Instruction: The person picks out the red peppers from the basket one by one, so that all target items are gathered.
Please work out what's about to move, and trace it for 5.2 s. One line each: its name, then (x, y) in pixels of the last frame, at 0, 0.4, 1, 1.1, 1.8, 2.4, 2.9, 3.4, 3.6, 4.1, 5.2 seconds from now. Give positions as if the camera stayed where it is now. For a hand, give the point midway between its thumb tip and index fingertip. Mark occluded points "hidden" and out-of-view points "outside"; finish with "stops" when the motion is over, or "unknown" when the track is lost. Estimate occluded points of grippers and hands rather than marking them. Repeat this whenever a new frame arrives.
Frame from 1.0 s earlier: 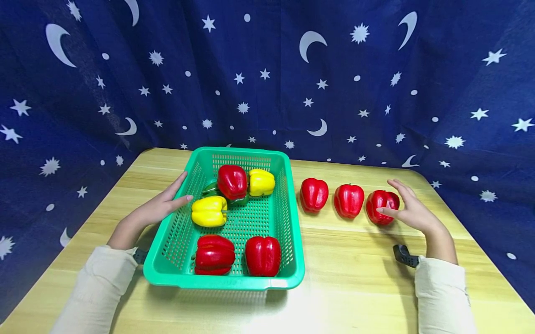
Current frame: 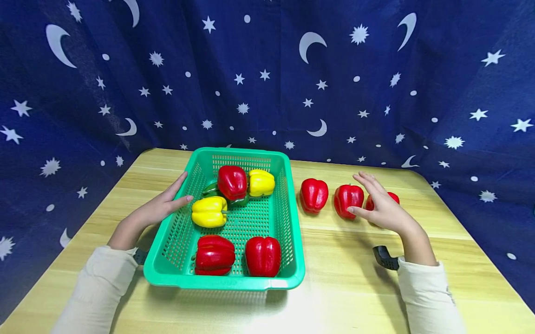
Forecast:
red bell pepper: (262, 256) (262, 256) (262, 256) (262, 256) (262, 256) (260, 255) (261, 254) (261, 253) (261, 247) (273, 229) (312, 210)
right hand: (359, 193) (331, 201) (284, 225) (277, 231) (266, 258) (263, 257) (262, 255) (263, 255) (264, 249) (277, 231) (321, 213)

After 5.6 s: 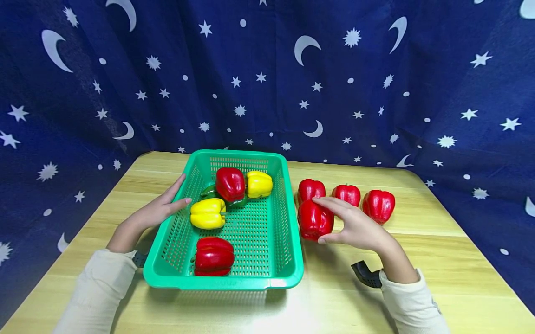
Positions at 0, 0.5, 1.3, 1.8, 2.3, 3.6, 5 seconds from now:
red bell pepper: (315, 220) (313, 231) (312, 231) (312, 233) stops
right hand: (323, 223) (317, 232) (320, 233) (321, 233) (323, 226) (218, 250) (224, 251)

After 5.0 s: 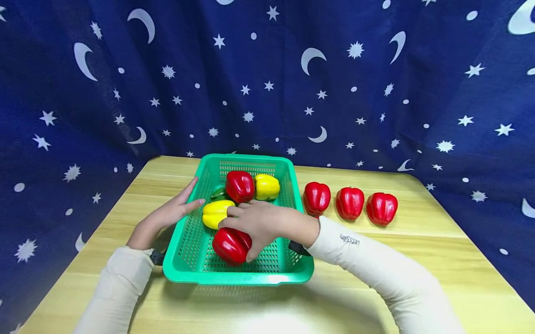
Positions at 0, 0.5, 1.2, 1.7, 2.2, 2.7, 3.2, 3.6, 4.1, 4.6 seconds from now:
red bell pepper: (232, 246) (255, 221) (316, 207) (348, 215) (356, 227) stops
red bell pepper: (240, 186) (240, 186) (240, 186) (240, 186) (240, 186) (240, 186) (240, 186) (240, 186) (241, 186) (303, 175)
right hand: (238, 248) (261, 226) (321, 212) (354, 218) (361, 231) (359, 230) (319, 186) (251, 174) (246, 185) (308, 175)

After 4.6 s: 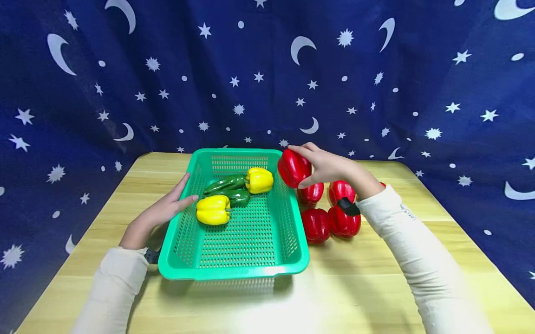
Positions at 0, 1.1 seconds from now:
red bell pepper: (294, 168) (379, 223)
right hand: (300, 168) (387, 226)

